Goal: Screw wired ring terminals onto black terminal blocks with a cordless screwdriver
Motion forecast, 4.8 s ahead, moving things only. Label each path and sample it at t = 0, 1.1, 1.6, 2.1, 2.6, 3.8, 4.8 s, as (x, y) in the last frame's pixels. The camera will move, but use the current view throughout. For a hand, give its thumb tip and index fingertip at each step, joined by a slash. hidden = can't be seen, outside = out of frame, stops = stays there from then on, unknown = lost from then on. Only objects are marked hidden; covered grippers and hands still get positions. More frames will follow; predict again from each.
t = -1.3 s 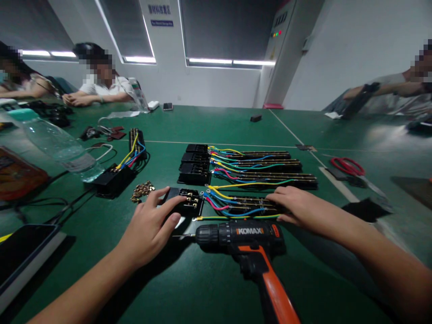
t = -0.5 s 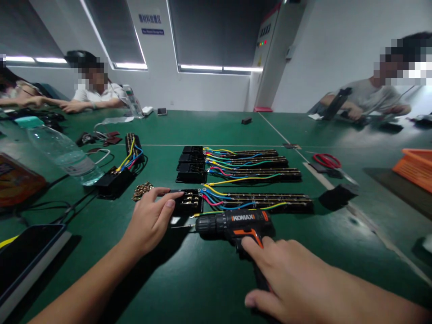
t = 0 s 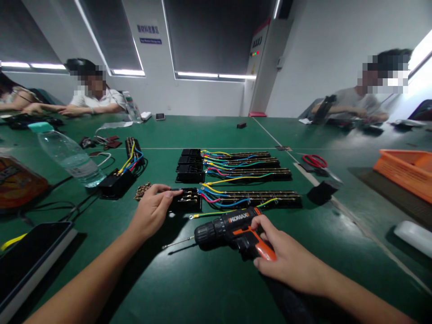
black and orange cordless screwdriver: (244, 232) (278, 204) (279, 201) (274, 202) (272, 202) (268, 196) (268, 196)
black terminal block: (184, 199) (179, 203) (180, 207) (177, 209) (183, 217) (184, 216) (180, 212)
long black strip with colored ring-terminal wires: (246, 199) (243, 200) (243, 206) (241, 215) (235, 216) (212, 219) (206, 217)
left hand: (172, 193)/(180, 190) (223, 210)/(228, 190) (225, 208)/(230, 201) (220, 219)/(224, 208) (190, 228)/(191, 203) (195, 225)/(190, 206) (187, 220)/(184, 203)
right hand: (260, 262)/(253, 236) (295, 218)/(292, 206) (285, 209)/(289, 201) (276, 216)/(283, 205) (272, 222)/(278, 207) (210, 222)/(208, 214) (211, 216)/(210, 218)

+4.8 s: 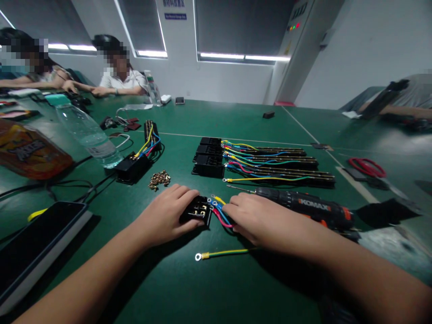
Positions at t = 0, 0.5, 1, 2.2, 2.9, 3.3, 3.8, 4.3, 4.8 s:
long black strip with colored ring-terminal wires: (223, 219) (220, 210) (222, 215) (232, 220) (220, 217) (220, 218) (219, 218) (217, 222) (220, 224)
left hand: (203, 221)/(201, 200) (202, 220)/(200, 197) (200, 211)/(197, 192) (200, 210)/(198, 191) (204, 214)/(203, 193) (205, 213)/(204, 193) (204, 212)/(204, 193) (207, 216)/(207, 195) (208, 215)/(207, 195)
right hand: (232, 223)/(230, 223) (233, 225)/(227, 226) (239, 235)/(231, 229) (249, 271)/(249, 257) (230, 236)/(226, 236) (231, 249)/(227, 240) (229, 251)/(236, 245) (227, 240)/(227, 236) (226, 213)/(229, 215)

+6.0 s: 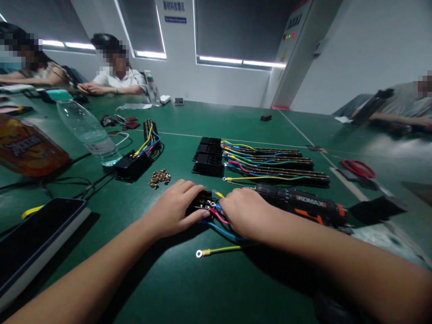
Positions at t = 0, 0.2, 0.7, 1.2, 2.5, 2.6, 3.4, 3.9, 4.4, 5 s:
left hand: (208, 212)/(206, 193) (208, 214)/(206, 196) (208, 215)/(206, 196) (209, 215)/(207, 196) (208, 222)/(208, 197) (207, 222)/(209, 197) (205, 218)/(209, 188) (200, 203)/(201, 185) (164, 183)/(168, 178) (153, 186)/(152, 181)
right hand: (226, 210)/(229, 215) (225, 211)/(227, 214) (223, 213)/(228, 215) (223, 212)/(228, 217) (216, 210)/(224, 218) stops

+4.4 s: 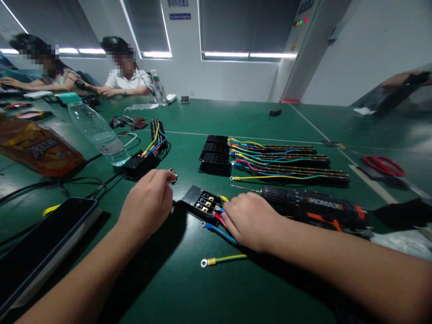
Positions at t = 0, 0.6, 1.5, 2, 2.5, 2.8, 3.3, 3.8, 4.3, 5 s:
small brass screw: hidden hidden hidden hidden hidden (161, 184) (165, 185) (185, 193) (210, 199) (211, 199)
left hand: (170, 184)/(175, 179) (160, 186)/(159, 181) (166, 182)/(169, 181) (169, 185)/(171, 182) (169, 184)/(165, 184) (171, 180)/(166, 181) (173, 184)/(172, 182) (196, 192)/(193, 189) (208, 201)/(211, 196) (208, 202)/(214, 197)

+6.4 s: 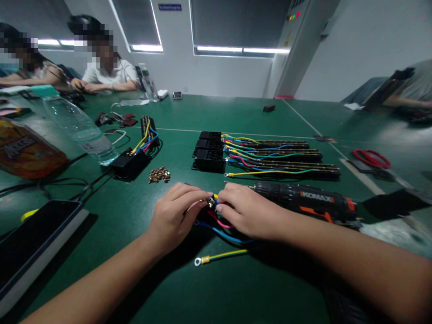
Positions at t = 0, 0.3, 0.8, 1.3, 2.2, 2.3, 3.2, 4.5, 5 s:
left hand: (202, 201)/(212, 196) (203, 201)/(210, 198) (203, 203)/(210, 201) (203, 203)/(210, 202) (205, 204)/(212, 204) (205, 204)/(212, 204) (206, 204)/(211, 199) (197, 212)/(205, 198) (197, 212)/(207, 199)

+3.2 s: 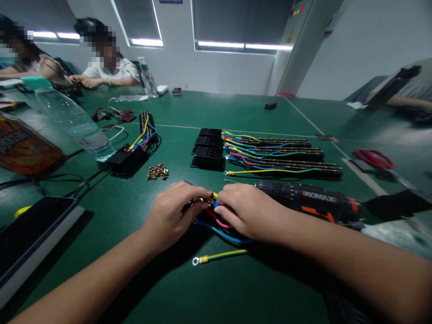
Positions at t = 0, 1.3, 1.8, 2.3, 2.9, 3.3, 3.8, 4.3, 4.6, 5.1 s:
left hand: (205, 203)/(210, 197) (196, 210)/(204, 196) (196, 211)/(206, 197) (197, 211)/(208, 196) stops

